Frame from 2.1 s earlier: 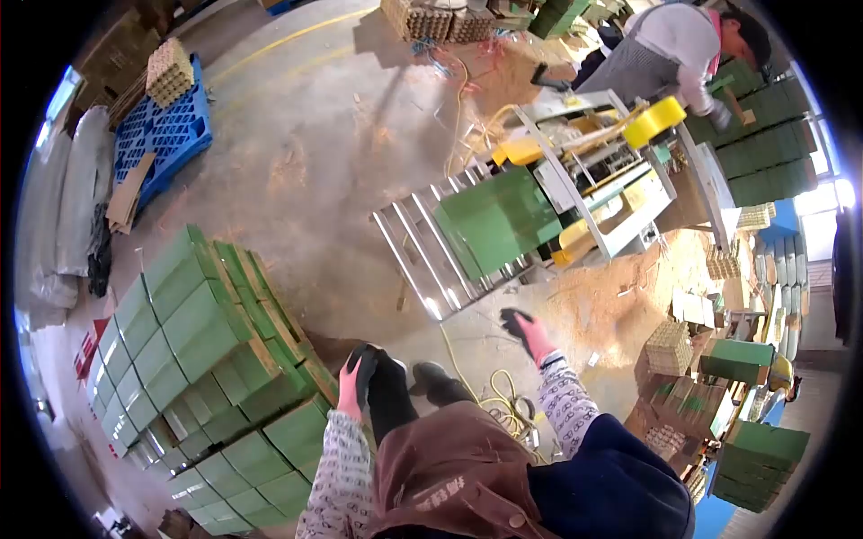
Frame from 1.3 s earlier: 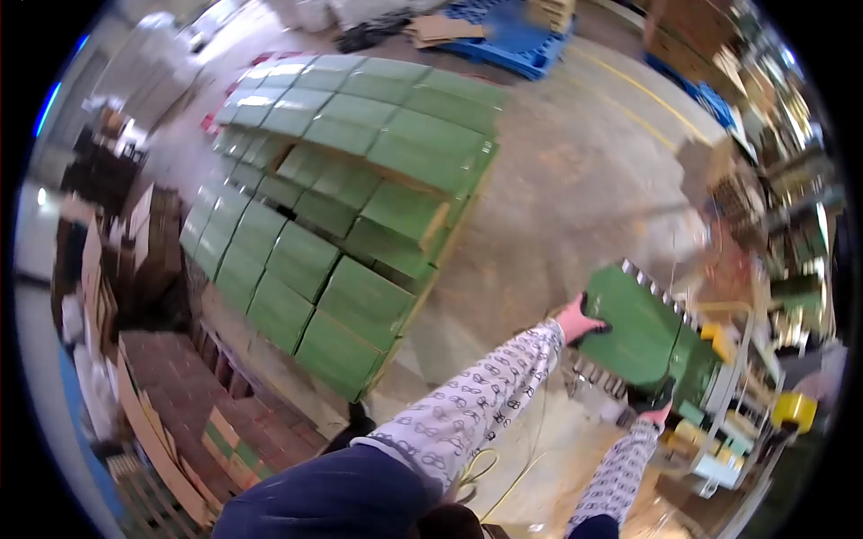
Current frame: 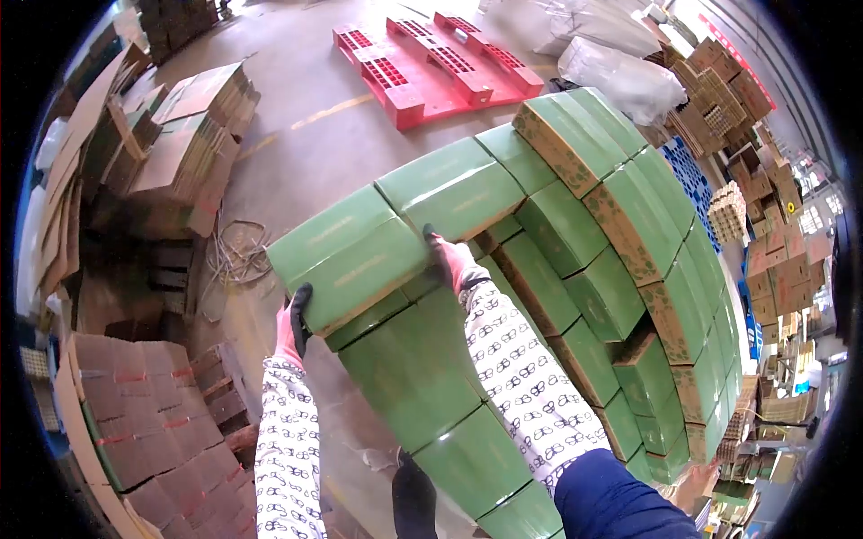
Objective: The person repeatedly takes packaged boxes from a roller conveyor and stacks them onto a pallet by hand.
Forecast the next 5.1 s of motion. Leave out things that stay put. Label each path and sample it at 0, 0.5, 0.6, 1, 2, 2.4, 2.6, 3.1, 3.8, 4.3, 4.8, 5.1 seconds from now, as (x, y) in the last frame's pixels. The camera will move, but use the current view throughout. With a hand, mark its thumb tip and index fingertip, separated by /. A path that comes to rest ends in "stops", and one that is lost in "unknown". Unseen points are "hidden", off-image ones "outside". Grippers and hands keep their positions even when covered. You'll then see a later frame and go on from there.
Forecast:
green carton: hidden outside outside outside (677, 532) (492, 475) (416, 378) (412, 351) stops
green carton: hidden hidden hidden outside (718, 527) (595, 375) (521, 284) (511, 266) stops
green carton: hidden hidden hidden hidden hidden hidden hidden hidden outside (701, 535) outside (556, 536)
green carton: hidden hidden hidden hidden hidden hidden hidden hidden hidden outside (707, 528) (636, 449)
left hand: (305, 291)/(308, 284) (455, 430)/(437, 408) (574, 503)/(570, 486) outside/(676, 536) outside/(657, 532) (432, 520)/(429, 504) (376, 434)/(378, 418) (335, 403)/(347, 388) (683, 528)/(679, 526) (706, 534)/(704, 522) outside outside
right hand: (429, 232)/(443, 243) (585, 522)/(580, 519) outside outside outside/(683, 538) (578, 447)/(573, 433) (510, 350)/(502, 344) (529, 470)/(525, 455) outside outside outside (624, 505)/(620, 496)

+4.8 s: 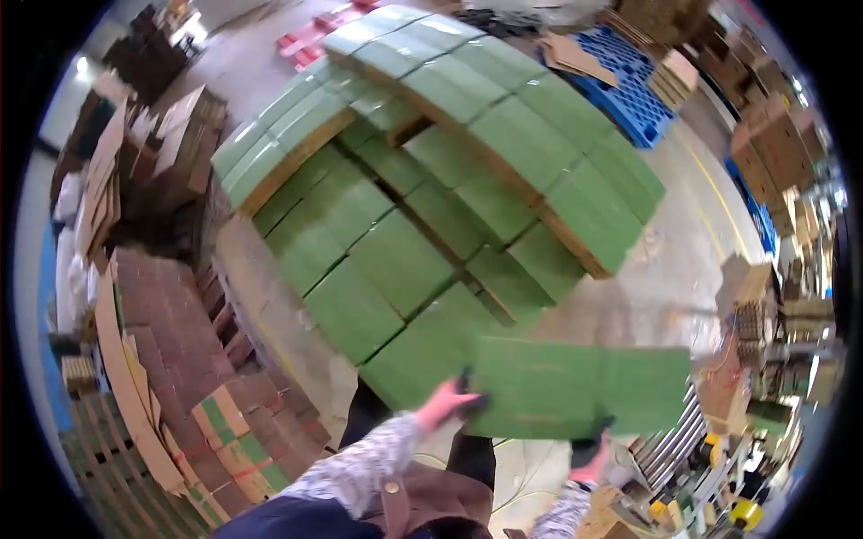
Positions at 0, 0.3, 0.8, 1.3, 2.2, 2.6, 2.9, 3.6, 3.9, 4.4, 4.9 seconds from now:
green carton: (537, 388) (302, 269) (275, 205) stops
green carton: (643, 389) (390, 201) (338, 151) stops
left hand: (484, 397)/(477, 374) (272, 307)/(279, 301) (246, 229)/(255, 227) (243, 248)/(255, 244) (598, 465)/(607, 444) unknown
right hand: (604, 429)/(600, 412) (372, 251)/(379, 249) (332, 181)/(338, 189) (404, 349)/(413, 354) (560, 517)/(549, 519) (607, 494)/(600, 492) (612, 492)/(603, 489) (611, 494)/(603, 491) (590, 500)/(580, 499) (570, 522)/(558, 521) (587, 513)/(579, 510)

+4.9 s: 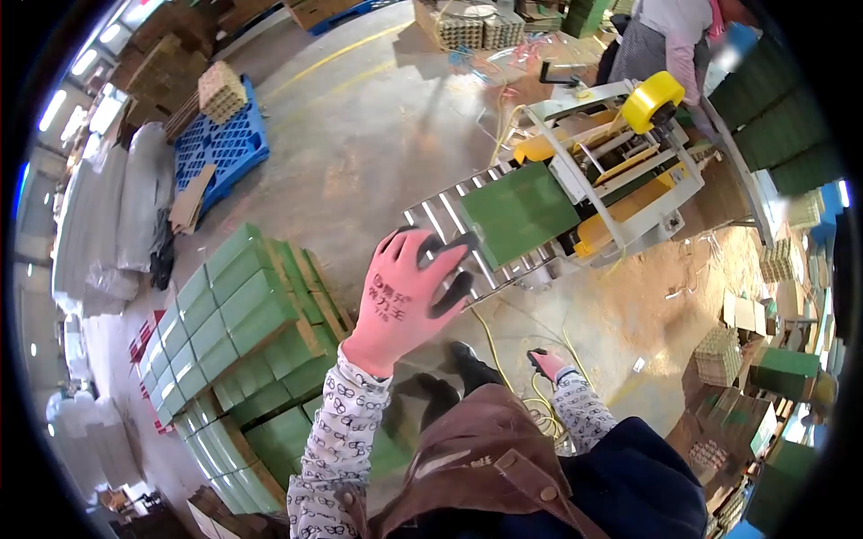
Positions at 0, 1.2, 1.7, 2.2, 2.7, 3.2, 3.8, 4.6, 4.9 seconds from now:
green carton: (519, 214) (393, 320) (297, 493) (286, 479) stops
green carton: hidden (436, 259) (258, 444) (253, 431) stops
green carton: hidden hidden hidden hidden (500, 223) (500, 223) (500, 223) (403, 308) (357, 458)
green carton: hidden hidden hidden hidden hidden hidden (553, 196) (478, 242) (340, 378)
left hand: (458, 289)/(457, 258) (361, 365)/(355, 355) (318, 517)/(317, 512) (298, 501)/(300, 497) (333, 483)/(334, 478) (416, 340)/(420, 332) (418, 296)/(418, 291) (375, 339)/(371, 329) (353, 489)/(356, 481)
right hand: (528, 357)/(528, 359) (459, 291)/(455, 286) (278, 460)/(277, 445) (273, 443)/(276, 436) (392, 423)/(404, 418) (539, 316)/(548, 327) (549, 291)/(543, 295) (467, 286)/(458, 283) (381, 406)/(380, 394)

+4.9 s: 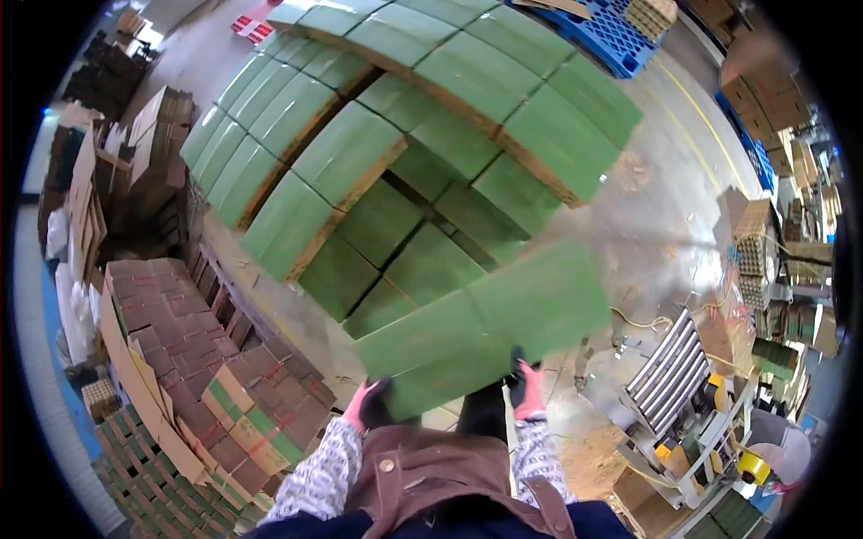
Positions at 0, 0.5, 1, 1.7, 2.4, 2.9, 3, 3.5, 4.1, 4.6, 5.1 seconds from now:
green carton: (431, 356) (334, 271) (337, 274) (337, 274) (337, 274) (337, 274) (337, 274) (337, 274) hidden hidden hidden
green carton: (539, 299) (398, 194) (402, 196) (402, 196) (402, 196) (402, 196) (402, 196) (402, 196) hidden hidden hidden
green carton: hidden (690, 410) (690, 410) (690, 410) (672, 373) (602, 371) (540, 386) (401, 330) (402, 331) hidden hidden
green carton: hidden hidden hidden hidden (697, 415) (676, 393) (641, 374) (464, 250) (460, 251) hidden hidden
green carton: hidden hidden hidden hidden hidden hidden hidden (691, 410) (691, 410) (669, 404) (670, 336)
left hand: (391, 379)/(395, 369) (307, 303)/(316, 298) (308, 327)/(320, 324) (627, 386)/(625, 382) (682, 357)/(672, 349) (574, 365)/(573, 353) (503, 394)/(503, 380) (370, 365)/(375, 354) (396, 398)/(403, 407) (621, 372)/(618, 364) (678, 311)/(669, 313)
right hand: (524, 363)/(527, 349) (394, 237)/(404, 235) (473, 373)/(472, 365) (647, 449)/(635, 446) (687, 431)/(672, 421) (649, 415)/(648, 406) (610, 410)/(616, 398) (468, 298)/(467, 289) (640, 392)/(668, 403) (651, 435)/(664, 430) (711, 407)/(714, 409)

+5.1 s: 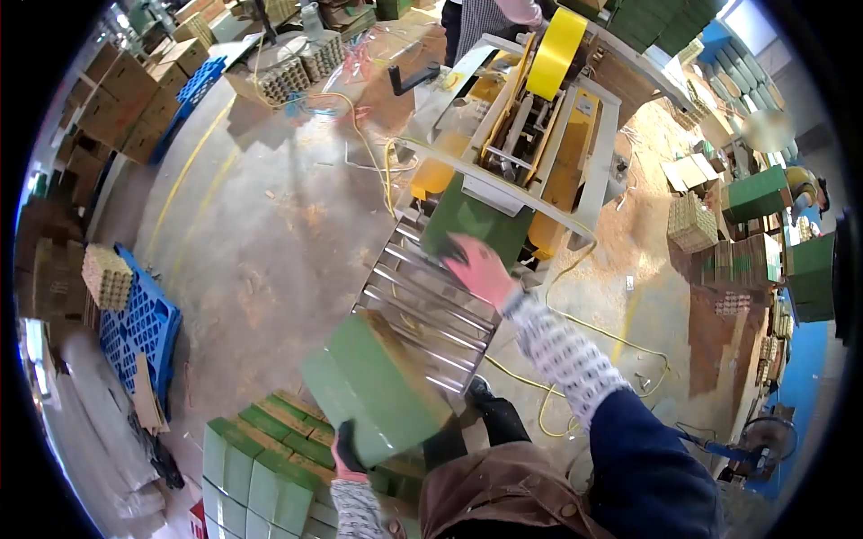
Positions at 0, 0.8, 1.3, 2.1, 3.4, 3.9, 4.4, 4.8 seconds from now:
green carton: (375, 388) (371, 335) (337, 289) (371, 339) outside outside hidden hidden
green carton: (475, 226) (469, 327) (548, 342) (561, 360) outside outside hidden hidden
green carton: hidden hidden (477, 229) (467, 343) outside outside hidden hidden
green carton: hidden hidden hidden hidden hidden hidden (395, 391) (446, 414)
left hand: (344, 424)/(352, 416) (341, 360)/(339, 342) (287, 316)/(298, 311) (325, 355)/(331, 343) outside outside unknown
right hand: (448, 269)/(453, 243) (505, 344)/(508, 326) (573, 385)/(570, 373) (583, 367)/(576, 361) outside outside unknown

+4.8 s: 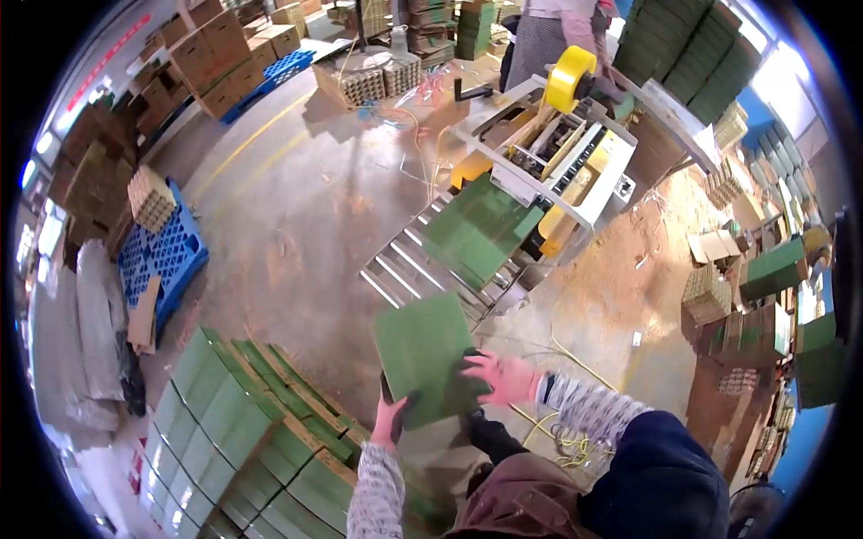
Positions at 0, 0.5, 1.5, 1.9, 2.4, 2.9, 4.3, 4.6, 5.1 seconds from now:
green carton: (431, 358) (343, 321) (386, 275) (385, 276) (384, 212) (376, 255) outside outside outside
green carton: (475, 232) (470, 280) (486, 316) (482, 325) (545, 310) (540, 318) outside outside outside
green carton: hidden hidden hidden hidden (494, 224) (458, 279) outside outside outside
left hand: (409, 397)/(393, 375) (318, 350)/(319, 341) (356, 280)/(353, 262) (351, 271)/(357, 266) (340, 216)/(351, 217) (335, 250)/(339, 249) outside outside outside
right hand: (480, 390)/(466, 357) (483, 316)/(492, 283) (513, 317)/(500, 324) (514, 346)/(507, 347) (564, 345)/(557, 340) (564, 343)/(562, 339) outside outside outside

